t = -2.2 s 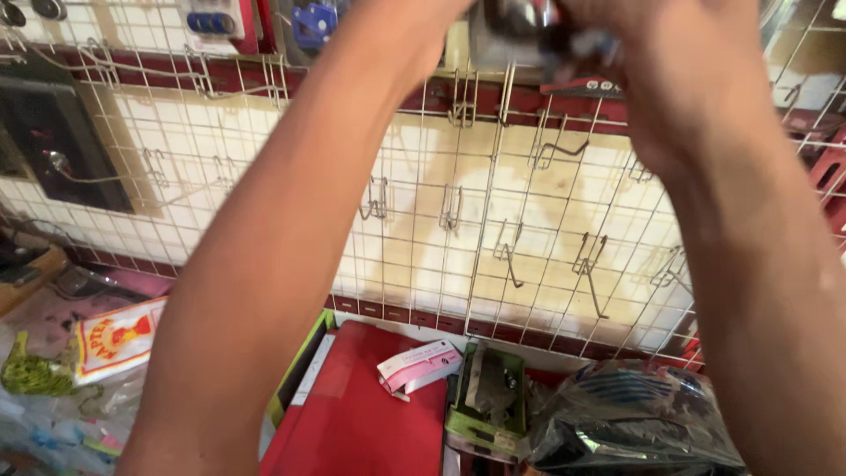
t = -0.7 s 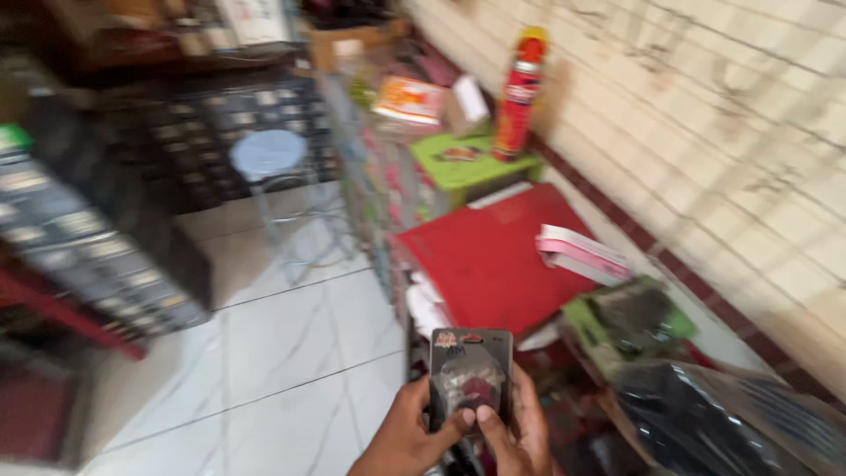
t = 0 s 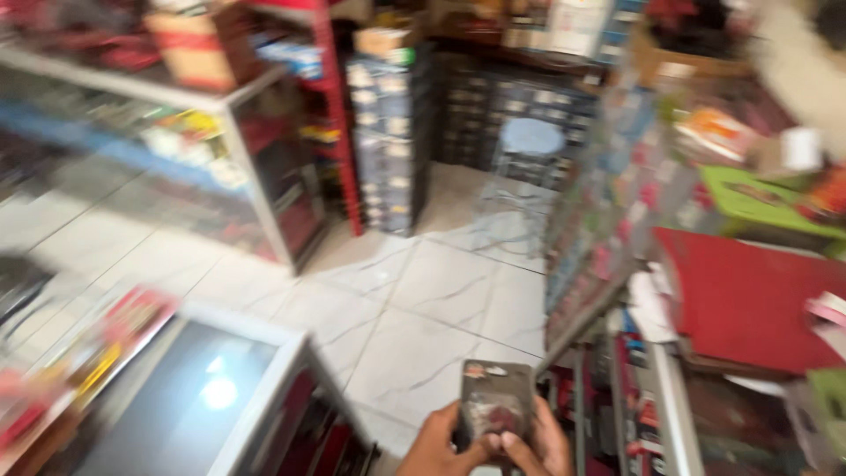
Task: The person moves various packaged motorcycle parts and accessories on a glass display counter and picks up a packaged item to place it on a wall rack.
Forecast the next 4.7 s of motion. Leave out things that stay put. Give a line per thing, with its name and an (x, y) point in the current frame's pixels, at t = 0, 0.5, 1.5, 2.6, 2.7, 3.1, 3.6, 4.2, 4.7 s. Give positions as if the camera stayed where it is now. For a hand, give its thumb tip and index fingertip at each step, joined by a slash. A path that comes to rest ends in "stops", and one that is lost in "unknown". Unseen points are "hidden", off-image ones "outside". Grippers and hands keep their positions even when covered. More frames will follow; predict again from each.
gray blister pack with red part: (497, 407) outside outside hidden hidden hidden hidden hidden hidden
left hand: (497, 442)/(495, 414) outside outside unknown
right hand: (509, 435)/(514, 391) outside outside unknown

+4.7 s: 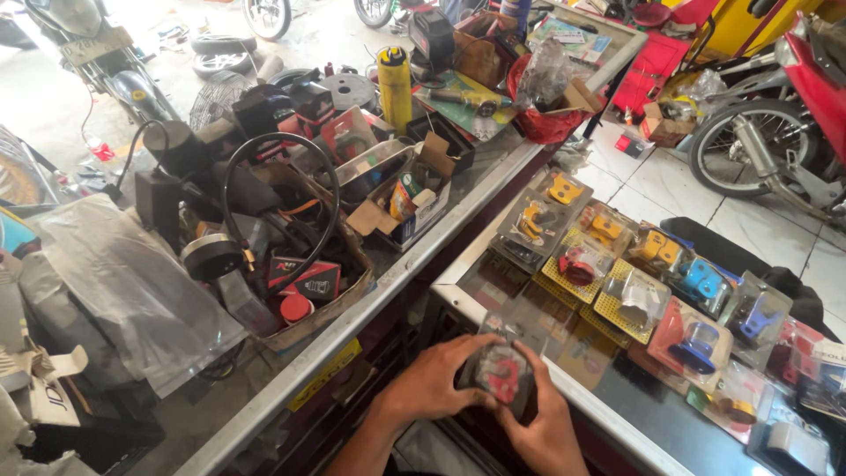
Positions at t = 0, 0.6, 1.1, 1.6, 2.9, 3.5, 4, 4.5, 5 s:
gray blister pack with red part: (501, 366) (497, 337) (486, 321) (481, 297) (478, 288) (479, 285) (486, 297) (505, 327) hidden
left hand: (493, 408)/(498, 339) (486, 370)/(496, 313) (473, 346)/(480, 300) (466, 315)/(471, 283) (466, 307)/(473, 279) (467, 307)/(472, 282) (477, 341)/(479, 319) outside outside
right hand: (489, 399)/(516, 343) (486, 368)/(515, 317) (468, 348)/(506, 312) (463, 319)/(503, 289) (466, 313)/(500, 278) (468, 311)/(503, 277) (484, 349)/(519, 320) outside outside

